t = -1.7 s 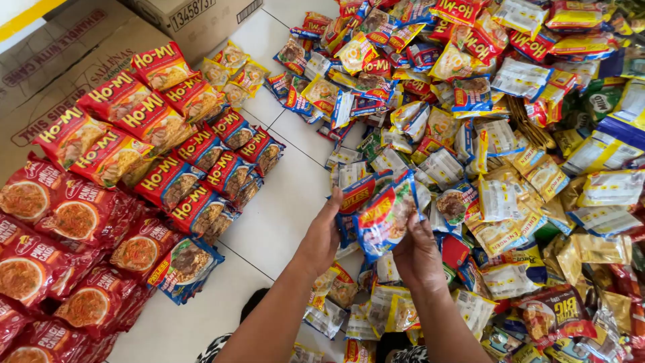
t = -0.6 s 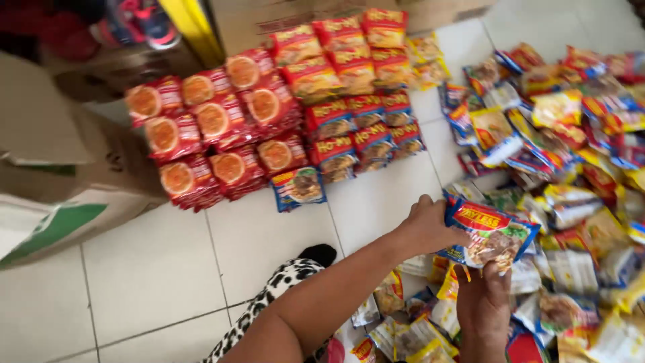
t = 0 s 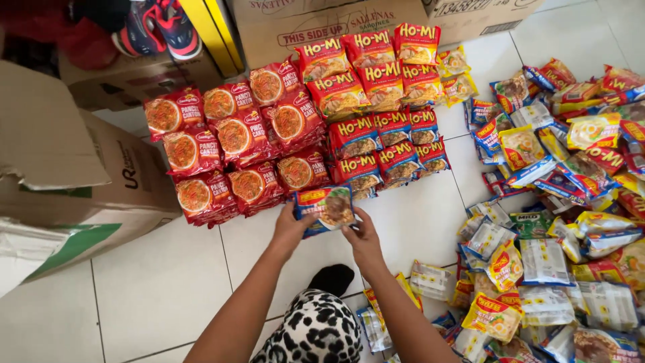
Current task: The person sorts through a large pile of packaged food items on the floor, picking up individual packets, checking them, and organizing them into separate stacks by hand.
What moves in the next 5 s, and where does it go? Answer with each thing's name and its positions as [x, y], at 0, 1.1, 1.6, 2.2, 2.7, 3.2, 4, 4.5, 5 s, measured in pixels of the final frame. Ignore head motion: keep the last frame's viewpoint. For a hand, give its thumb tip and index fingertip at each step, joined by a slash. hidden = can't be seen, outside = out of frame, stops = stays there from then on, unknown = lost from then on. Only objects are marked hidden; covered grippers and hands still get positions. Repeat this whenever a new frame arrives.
bunch of blue Payless noodle packets: [324, 209] [333, 221] stops
blue Payless instant mami packet: [603, 348] [603, 348] [603, 348] outside [553, 358] outside outside outside [560, 340]
left hand: [317, 214]/[308, 203] [305, 210]/[298, 204] [481, 314]/[478, 308] outside [537, 355]/[532, 347] outside outside/[588, 359] [580, 328]/[596, 323] [583, 345]/[581, 330]
right hand: [343, 229]/[353, 207] [391, 287]/[406, 266] [497, 351]/[499, 338] outside outside outside outside outside outside

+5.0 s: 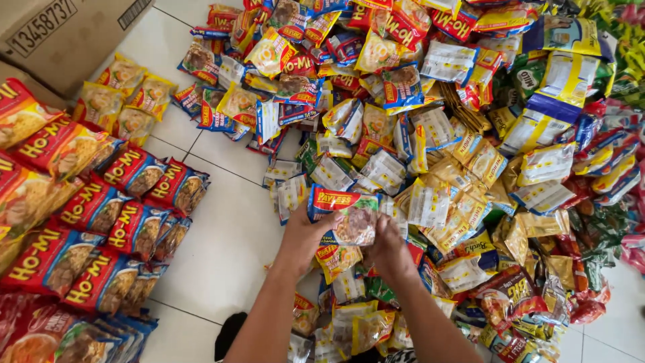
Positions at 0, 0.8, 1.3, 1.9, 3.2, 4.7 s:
blue Payless instant mami packet: [344, 216] [334, 197] [339, 199] [336, 204] [323, 271] outside
blue Payless instant mami packet: [428, 206] [395, 208] [393, 213] [411, 211] [329, 311] outside
left hand: [342, 216]/[337, 202] [333, 200]/[322, 189] [336, 201]/[323, 185] [317, 213]/[315, 194] [332, 288]/[291, 242] outside
right hand: [377, 224]/[375, 211] [411, 230]/[406, 218] [400, 216]/[417, 212] [429, 221]/[422, 217] [351, 295]/[354, 277] outside/[180, 354]

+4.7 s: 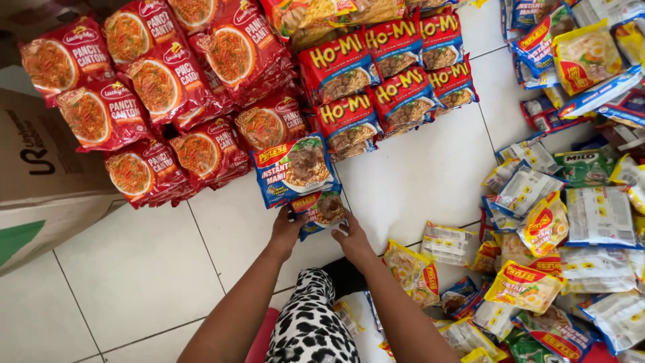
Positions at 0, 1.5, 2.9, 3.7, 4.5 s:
blue Payless instant mami packet: [321, 211] [360, 219] stops
left hand: [307, 215]/[299, 205] [453, 287]/[447, 286] outside outside outside
right hand: [332, 232]/[344, 209] [435, 320]/[437, 307] outside outside outside

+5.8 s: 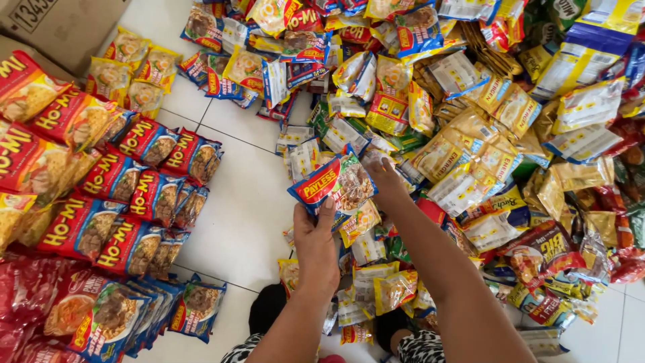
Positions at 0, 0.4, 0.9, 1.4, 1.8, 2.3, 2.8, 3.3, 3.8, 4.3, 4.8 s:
blue Payless instant mami packet: [334, 186] [345, 187] [336, 191] [365, 204] [367, 215] [395, 245] [369, 207] [327, 215] [321, 251] [206, 318] outside
blue Payless instant mami packet: [381, 161] [395, 205] [430, 234] [407, 247] [407, 270] [421, 293] [374, 232] [347, 265] [333, 286] [240, 335] outside
left hand: [328, 200]/[321, 192] [335, 203]/[327, 188] [328, 210]/[315, 185] [351, 218]/[345, 193] [347, 209]/[348, 198] [418, 288]/[395, 243] [371, 253]/[348, 197] [290, 224]/[288, 199] [285, 264]/[294, 234] outside/[187, 334] outside
right hand: [366, 190]/[359, 174] [400, 195]/[406, 190] [469, 235]/[479, 230] [438, 239]/[445, 234] [427, 251]/[424, 241] [402, 257]/[399, 229] [399, 276]/[405, 206] [371, 278]/[373, 244] [357, 293]/[358, 264] [275, 320]/[266, 281] outside

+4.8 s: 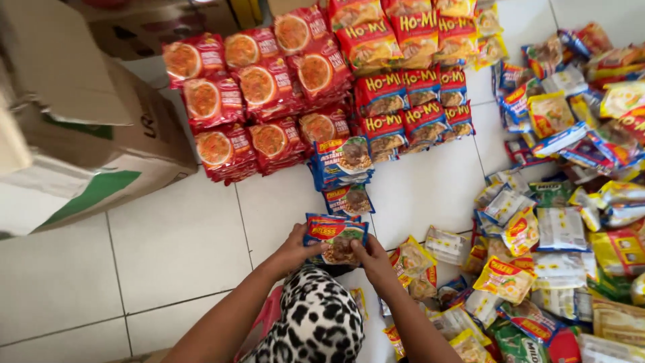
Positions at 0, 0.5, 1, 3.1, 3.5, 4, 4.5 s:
blue Payless instant mami packet: [337, 240] [337, 221] [334, 223] hidden hidden hidden hidden
left hand: [328, 248]/[318, 223] [331, 225]/[325, 217] [324, 231]/[309, 218] outside outside outside outside
right hand: [354, 242]/[352, 234] [350, 229]/[357, 216] [351, 251]/[371, 237] outside outside outside outside

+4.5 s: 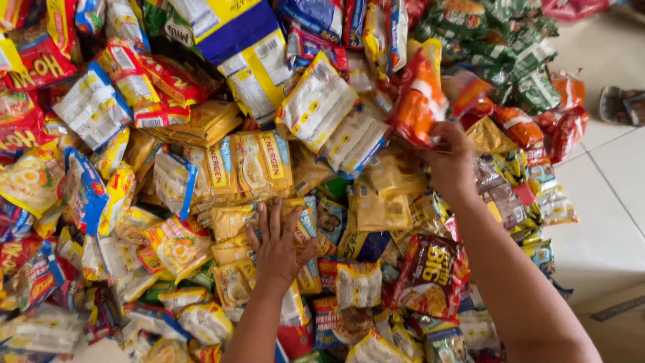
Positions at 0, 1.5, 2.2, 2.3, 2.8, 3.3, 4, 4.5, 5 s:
orange snack packet: [418, 99] [344, 322] stops
bunch of yellow, red and blue noodle packets: [381, 35] [379, 48] [437, 211] [358, 230] [141, 192] [147, 185] stops
blue Payless instant mami packet: hidden [434, 124] [434, 124] [434, 124] [434, 124] [439, 118] [437, 122] [441, 120] [426, 215]
left hand: [317, 238]/[299, 208] [308, 245]/[287, 227] [308, 251]/[287, 229] [302, 250]/[287, 227] [313, 251]/[289, 221] [319, 248]/[295, 231] [321, 245]/[299, 232] [318, 246]/[300, 231] [326, 252]/[311, 224]
right hand: [419, 152]/[431, 134] [382, 81]/[401, 59] [446, 217]/[451, 195] [372, 229]/[390, 201] [194, 178]/[182, 132] [437, 115]/[468, 93] [434, 103]/[459, 105] [426, 117]/[449, 101] [417, 249]/[464, 219]

